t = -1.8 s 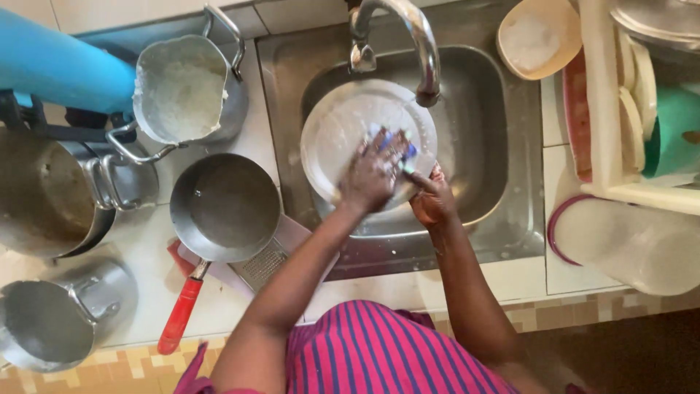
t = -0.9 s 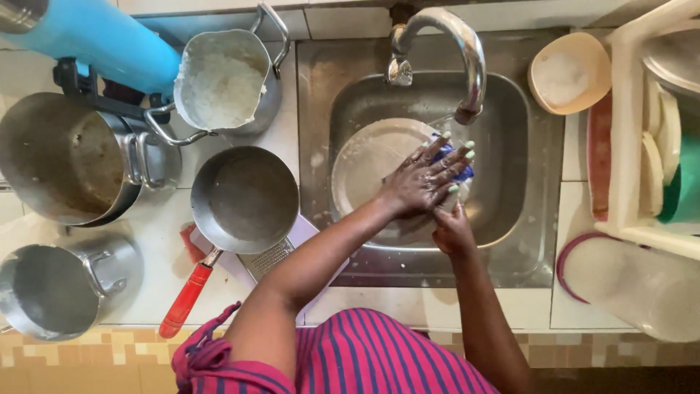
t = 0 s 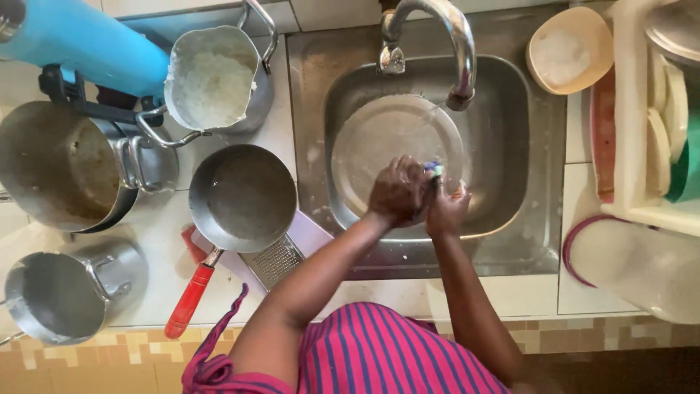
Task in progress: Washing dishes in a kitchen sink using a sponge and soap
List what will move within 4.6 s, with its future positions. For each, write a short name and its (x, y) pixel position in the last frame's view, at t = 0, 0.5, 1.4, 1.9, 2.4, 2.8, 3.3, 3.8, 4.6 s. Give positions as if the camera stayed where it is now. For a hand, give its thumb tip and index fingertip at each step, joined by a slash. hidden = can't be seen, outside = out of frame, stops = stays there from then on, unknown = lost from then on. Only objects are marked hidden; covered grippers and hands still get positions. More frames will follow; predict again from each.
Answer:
round metal plate: (397, 159) (409, 165) (412, 169) (389, 172) (390, 171) (407, 158) (428, 156) (406, 150) (397, 176)
blue scrubbing cloth: (428, 171) (380, 122) hidden hidden hidden (423, 152) (427, 188) (432, 168) (442, 129)
left hand: (437, 177)/(420, 174) (367, 110)/(361, 106) (403, 81)/(404, 93) (448, 112)/(430, 122) (474, 125)/(460, 132) (431, 166)/(426, 143) (434, 231)/(437, 172) (367, 148)/(361, 143) (450, 153)/(449, 141)
right hand: (440, 176)/(443, 180) (438, 178)/(441, 177) (446, 170)/(446, 172) (423, 175)/(426, 174) (428, 173)/(426, 165) (444, 154)/(447, 156) (463, 154)/(469, 158) (475, 159)/(472, 169) (452, 164)/(442, 181)

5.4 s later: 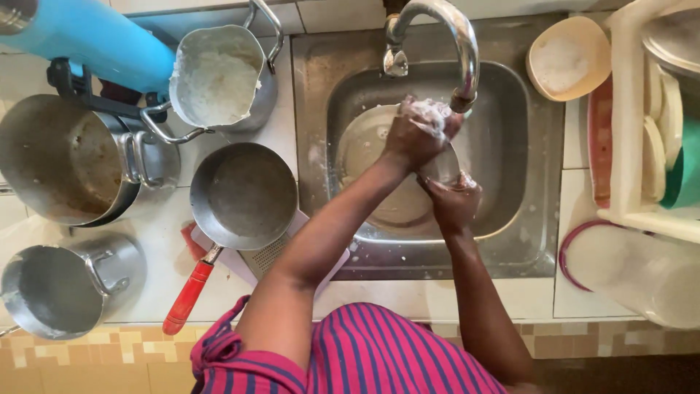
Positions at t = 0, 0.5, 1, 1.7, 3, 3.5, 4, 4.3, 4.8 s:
round metal plate: (398, 170) (398, 175) (395, 171) (415, 174) (433, 139) (423, 142) (390, 156) (387, 176) (394, 167)
blue scrubbing cloth: (430, 115) (445, 144) (436, 125) (408, 106) (386, 106) (379, 99) (404, 115) (398, 104) (462, 156)
left hand: (451, 129)/(440, 127) (483, 164)/(461, 160) (456, 138)/(451, 134) (427, 129)/(413, 109) (399, 116)/(387, 89) (395, 107)/(377, 98) (425, 121)/(405, 108) (402, 104)/(412, 80) (484, 167)/(472, 171)
right hand: (426, 173)/(443, 194) (433, 178)/(444, 195) (430, 175)/(438, 183) (457, 163)/(458, 179) (496, 163)/(470, 141) (485, 167)/(457, 152) (427, 185)/(428, 167) (409, 203)/(417, 182) (430, 190)/(426, 172)

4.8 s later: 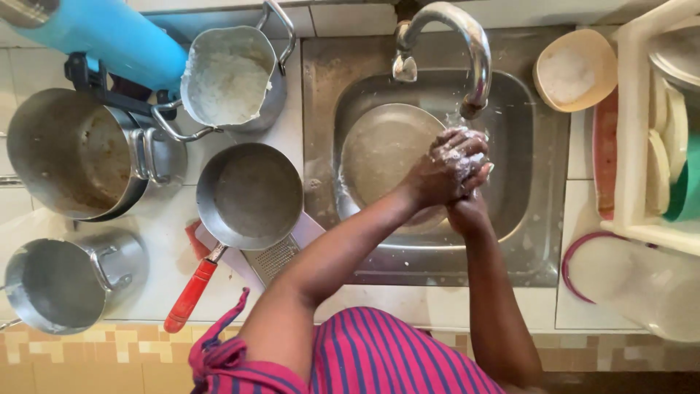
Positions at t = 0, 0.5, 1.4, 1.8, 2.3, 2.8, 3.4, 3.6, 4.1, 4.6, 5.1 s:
round metal plate: (398, 166) (401, 160) (454, 128) (407, 154) (429, 140) (407, 141) (398, 158) (398, 159) (448, 120) (450, 133) (423, 151)
blue scrubbing cloth: (468, 156) (456, 138) (398, 152) (411, 96) (388, 95) (385, 97) (440, 119) (446, 125) (392, 139) (365, 128) (297, 108)
left hand: (490, 168)/(477, 172) (482, 151)/(465, 150) (401, 128)/(375, 117) (437, 98)/(415, 82) (416, 101)/(390, 84) (404, 96)/(396, 96) (432, 136)/(443, 124) (436, 130)/(442, 125) (393, 147)/(393, 140) (363, 141)/(365, 129) (380, 76)/(366, 84)
right hand: (434, 191)/(430, 172) (444, 181)/(442, 179) (516, 155)/(514, 154) (455, 187)/(455, 151) (484, 163)/(462, 147) (451, 170)/(437, 157) (425, 185)/(432, 167) (427, 183)/(436, 165) (493, 152)/(483, 138) (498, 167)/(485, 151) (484, 174)/(461, 159)

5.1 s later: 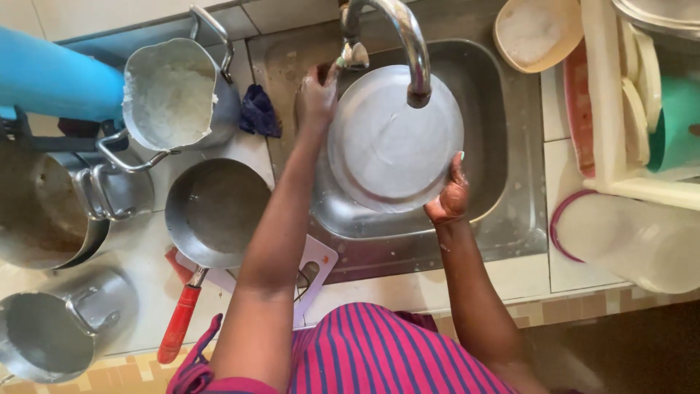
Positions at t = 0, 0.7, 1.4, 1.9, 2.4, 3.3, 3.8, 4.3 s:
round metal plate: (395, 138) (407, 144) (391, 138) (389, 139) (412, 136) (400, 159) (381, 157) (377, 141)
left hand: (337, 65)/(326, 75) (371, 110)/(350, 88) (372, 134)/(370, 113) (324, 162)/(335, 137) (361, 156)/(352, 147) (347, 176)/(342, 165) (337, 164)/(338, 165) (321, 166)/(312, 144)
right hand: (460, 152)/(436, 140) (465, 146)/(450, 140) (430, 143)/(408, 142) (444, 143)/(446, 119) (462, 146)/(473, 132) (453, 159)/(457, 156) (441, 149)/(422, 140) (426, 145)/(421, 140)

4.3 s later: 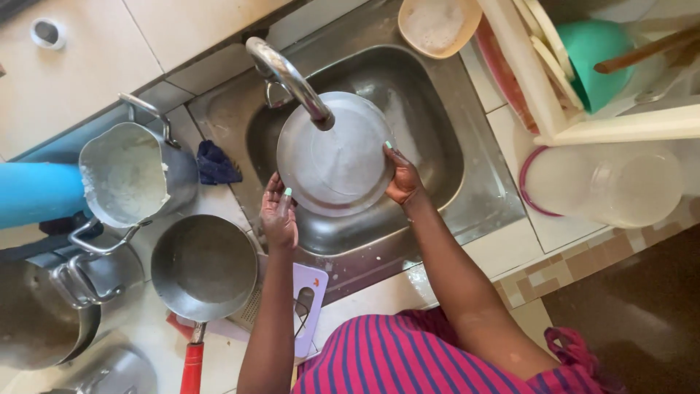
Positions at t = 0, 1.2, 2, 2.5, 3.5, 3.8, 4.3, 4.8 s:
round metal plate: (336, 154) (356, 174) (344, 158) (337, 162) (349, 184) (357, 198) (431, 176) (544, 75)
left hand: (289, 193)/(275, 175) (296, 181)/(297, 176) (304, 184)/(300, 172) (286, 208)/(264, 171) (317, 218)/(329, 212) (326, 243)/(337, 241) (365, 209)/(358, 179) (476, 92)/(475, 83)
right hand: (383, 145)/(377, 141) (405, 143)/(377, 140) (397, 143)/(376, 140) (391, 142)/(388, 125) (408, 149)/(369, 155) (405, 201)/(399, 174) (540, 182)/(510, 153) (593, 162)/(527, 139)

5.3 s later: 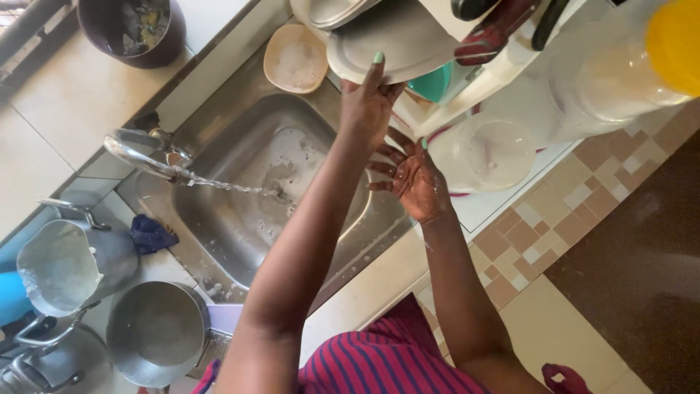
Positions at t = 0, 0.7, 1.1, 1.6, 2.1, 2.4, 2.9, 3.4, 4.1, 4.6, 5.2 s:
round metal plate: (394, 42) (417, 39) stops
blue scrubbing cloth: (152, 234) (152, 234) (152, 234) (152, 234) (152, 234) (152, 234) (152, 234) (152, 234) (216, 244) (292, 246) (289, 52)
small frying pan with red handle: (157, 334) (157, 334) (157, 334) (157, 334) (168, 324) (226, 265) (277, 177) (267, 169) stops
left hand: (379, 63)/(367, 68) (376, 105)/(366, 105) (227, 304)/(228, 291) (184, 388)/(163, 392) (172, 374)/(179, 382) (220, 317)/(228, 321) (292, 219)/(298, 223) (237, 222)/(233, 221) (235, 252)/(223, 249) (287, 257)/(277, 249) (269, 272)/(270, 267)
right hand: (419, 141)/(385, 129) (417, 134)/(390, 122) (312, 213)/(304, 208) (221, 315)/(226, 295) (273, 257)/(270, 255) (350, 198)/(341, 201) (349, 197)/(340, 200) (340, 193)/(333, 197) (307, 219)/(302, 220) (289, 234)/(290, 225) (315, 67)/(300, 58)

